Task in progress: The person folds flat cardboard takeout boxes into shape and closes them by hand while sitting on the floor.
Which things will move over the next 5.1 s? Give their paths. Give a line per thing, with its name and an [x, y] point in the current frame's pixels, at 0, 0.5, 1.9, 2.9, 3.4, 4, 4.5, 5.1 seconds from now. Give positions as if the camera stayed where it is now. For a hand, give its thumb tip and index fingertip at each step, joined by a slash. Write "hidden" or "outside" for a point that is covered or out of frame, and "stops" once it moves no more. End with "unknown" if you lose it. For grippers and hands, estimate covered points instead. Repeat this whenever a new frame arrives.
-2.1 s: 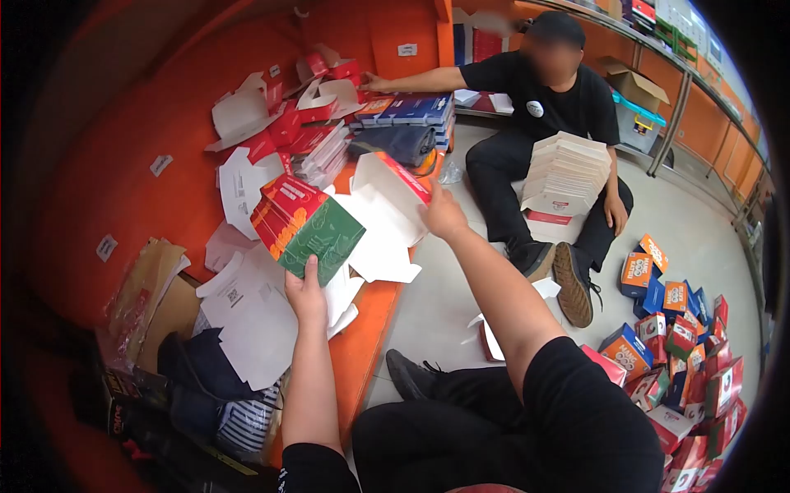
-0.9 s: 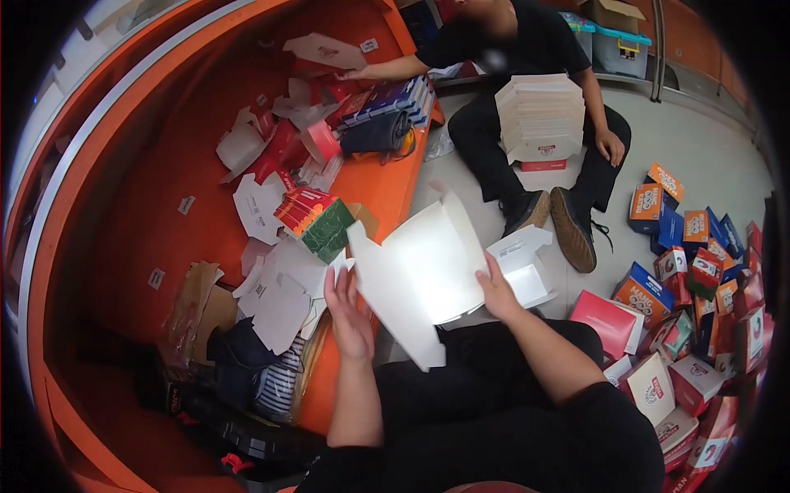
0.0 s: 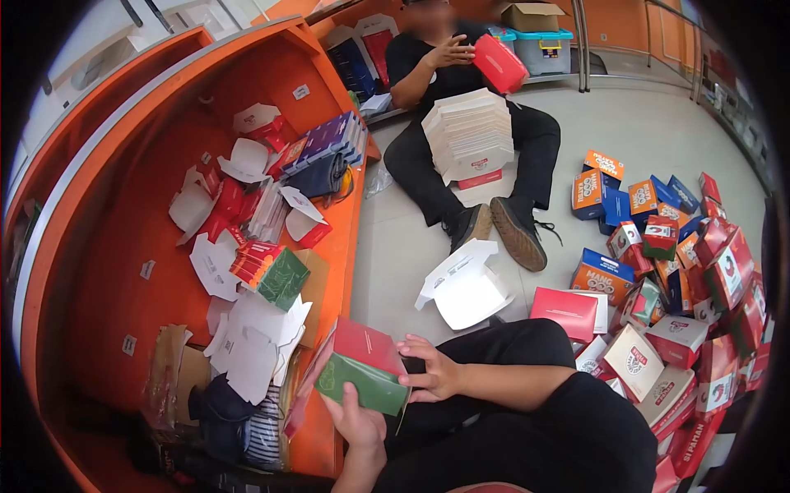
red and green takeout box: [358, 370] [376, 359] [415, 317] [388, 378] [358, 396] [349, 395] [361, 422] [345, 418]
left hand: [345, 384]/[327, 362] [355, 364]/[346, 337] [436, 375]/[434, 347] [365, 425]/[329, 370] [310, 404]/[317, 390] [285, 397]/[293, 383] [304, 398]/[313, 383] [290, 408]/[284, 402]
right hand: [408, 405]/[400, 379] [424, 389]/[421, 367] [462, 283]/[451, 277] [421, 339]/[410, 338] [396, 367]/[393, 360] [400, 311]/[378, 318] [398, 402]/[347, 364] [357, 384]/[352, 385]

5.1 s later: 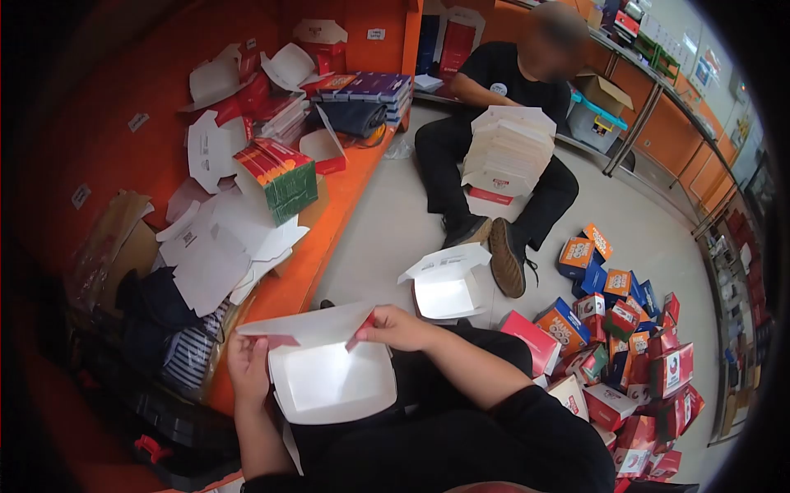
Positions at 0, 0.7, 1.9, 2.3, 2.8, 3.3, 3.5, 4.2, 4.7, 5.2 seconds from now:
red and green takeout box: [327, 367] [332, 383] [335, 398] [340, 401] [322, 385] [321, 382] [322, 385] [316, 396] [311, 399] [310, 408]
left hand: [263, 337]/[257, 327] [266, 365]/[267, 351] [281, 380]/[280, 376] [302, 380]/[297, 375] [253, 380]/[253, 361] [279, 413]/[271, 390] [292, 414]/[272, 393] [286, 421]/[260, 388] [288, 429]/[258, 392] [273, 424]/[247, 398]
right hand: [356, 334]/[345, 333] [341, 331]/[330, 319] [348, 361]/[340, 354] [329, 372]/[330, 362] [364, 327]/[349, 320] [375, 380]/[361, 364] [363, 387]/[352, 360] [353, 399]/[343, 367] [347, 398]/[341, 365] [344, 388]/[338, 366]

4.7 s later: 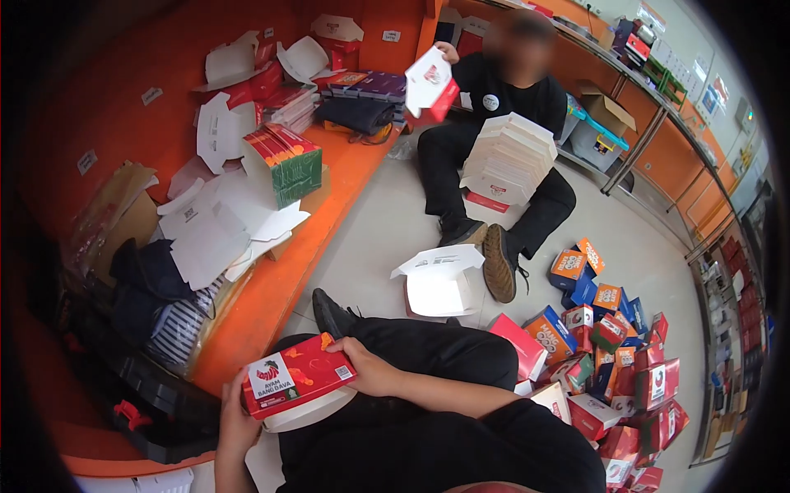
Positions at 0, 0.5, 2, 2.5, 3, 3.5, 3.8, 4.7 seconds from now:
red and green takeout box: [298, 380] [295, 389] [302, 369] [299, 375] [293, 378] [304, 374] [313, 371] [313, 369]
left hand: [271, 409]/[246, 367] [257, 403]/[233, 374] [273, 404]/[246, 373] [248, 402]/[241, 377] [251, 392]/[234, 368] [257, 382]/[249, 364] [254, 369]/[249, 357] [261, 373]/[250, 356]
right hand: [334, 382]/[331, 348] [331, 371]/[328, 349] [344, 362]/[338, 335] [340, 360]/[336, 334] [330, 369]/[323, 337] [336, 368]/[335, 331] [351, 358]/[348, 327] [356, 357]/[351, 328]

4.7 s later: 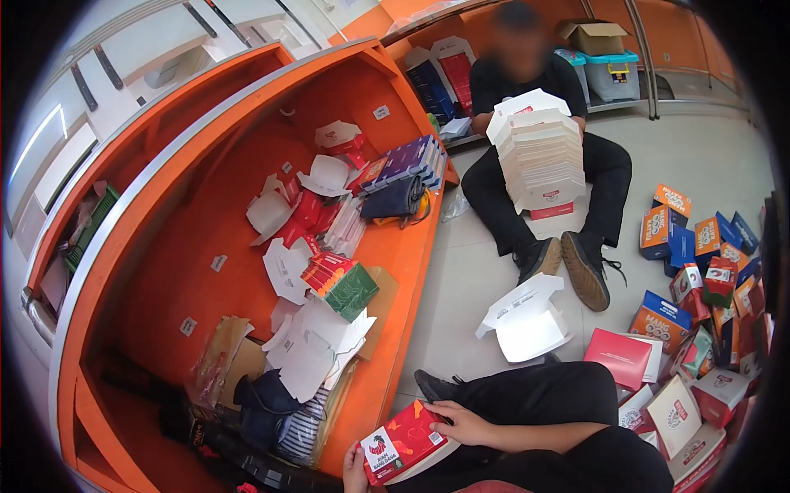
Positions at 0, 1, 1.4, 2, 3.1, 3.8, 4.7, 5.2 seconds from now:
red and green takeout box: [405, 444] [406, 427] [403, 435] [407, 437] [404, 431] [403, 433] [404, 433] [411, 431]
left hand: [365, 453]/[357, 442] [383, 454]/[356, 444] [381, 464]/[350, 451] [396, 464]/[350, 446] [387, 458]/[348, 437] [401, 476]/[389, 436] [428, 463]/[402, 423] [429, 454]/[423, 413]
right hand: [431, 428]/[426, 404] [443, 409]/[434, 398] [440, 409]/[427, 402] [440, 402]/[429, 398] [427, 428]/[432, 397] [429, 431]/[431, 401] [436, 411]/[429, 403] [444, 400]/[434, 400]

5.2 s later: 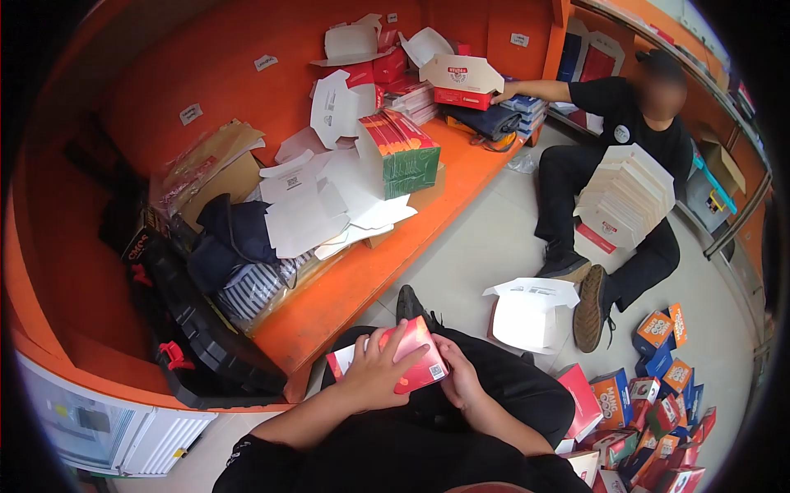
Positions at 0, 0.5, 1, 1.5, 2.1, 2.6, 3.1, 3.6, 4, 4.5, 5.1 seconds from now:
red and green takeout box: [395, 360] [319, 303] [334, 322] stops
left hand: [404, 397]/[426, 351] [348, 334]/[343, 288] unknown
right hand: [445, 346]/[431, 337] [454, 341]/[444, 334] [460, 344]/[450, 340] [742, 374]/[748, 315] [652, 447]/[725, 331] outside/[613, 408] [561, 370]/[639, 296] [693, 365]/[675, 349] [567, 328]/[568, 343] [693, 274]/[719, 250] [465, 273]/[481, 222]

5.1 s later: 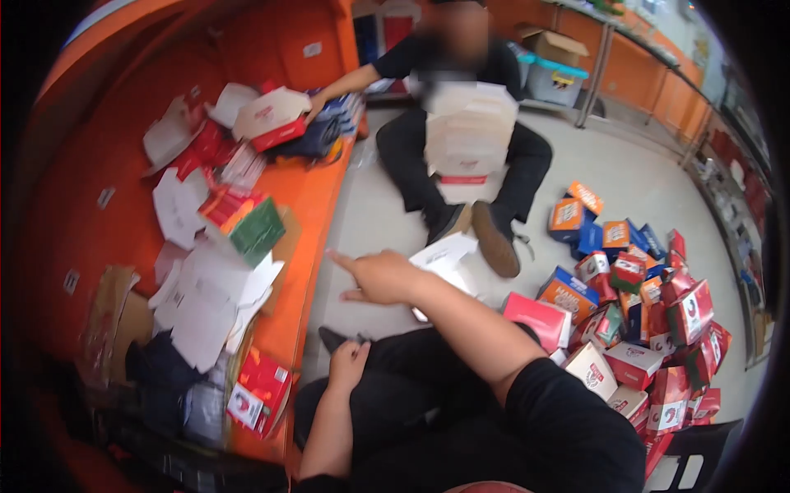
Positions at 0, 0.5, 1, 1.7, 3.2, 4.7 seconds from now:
red and green takeout box: [259, 392] [257, 381] [263, 378] [264, 374] [266, 377] [375, 321]
left hand: [367, 345]/[356, 357] [272, 373]/[247, 355] [276, 387]/[238, 362] [286, 382]/[255, 355] [287, 390]/[252, 357] [393, 348]/[382, 312]
right hand: [340, 294]/[327, 243] [483, 332]/[488, 319] [588, 223]/[570, 219] [396, 387]/[402, 378] [397, 389]/[398, 378] [415, 310]/[406, 304]

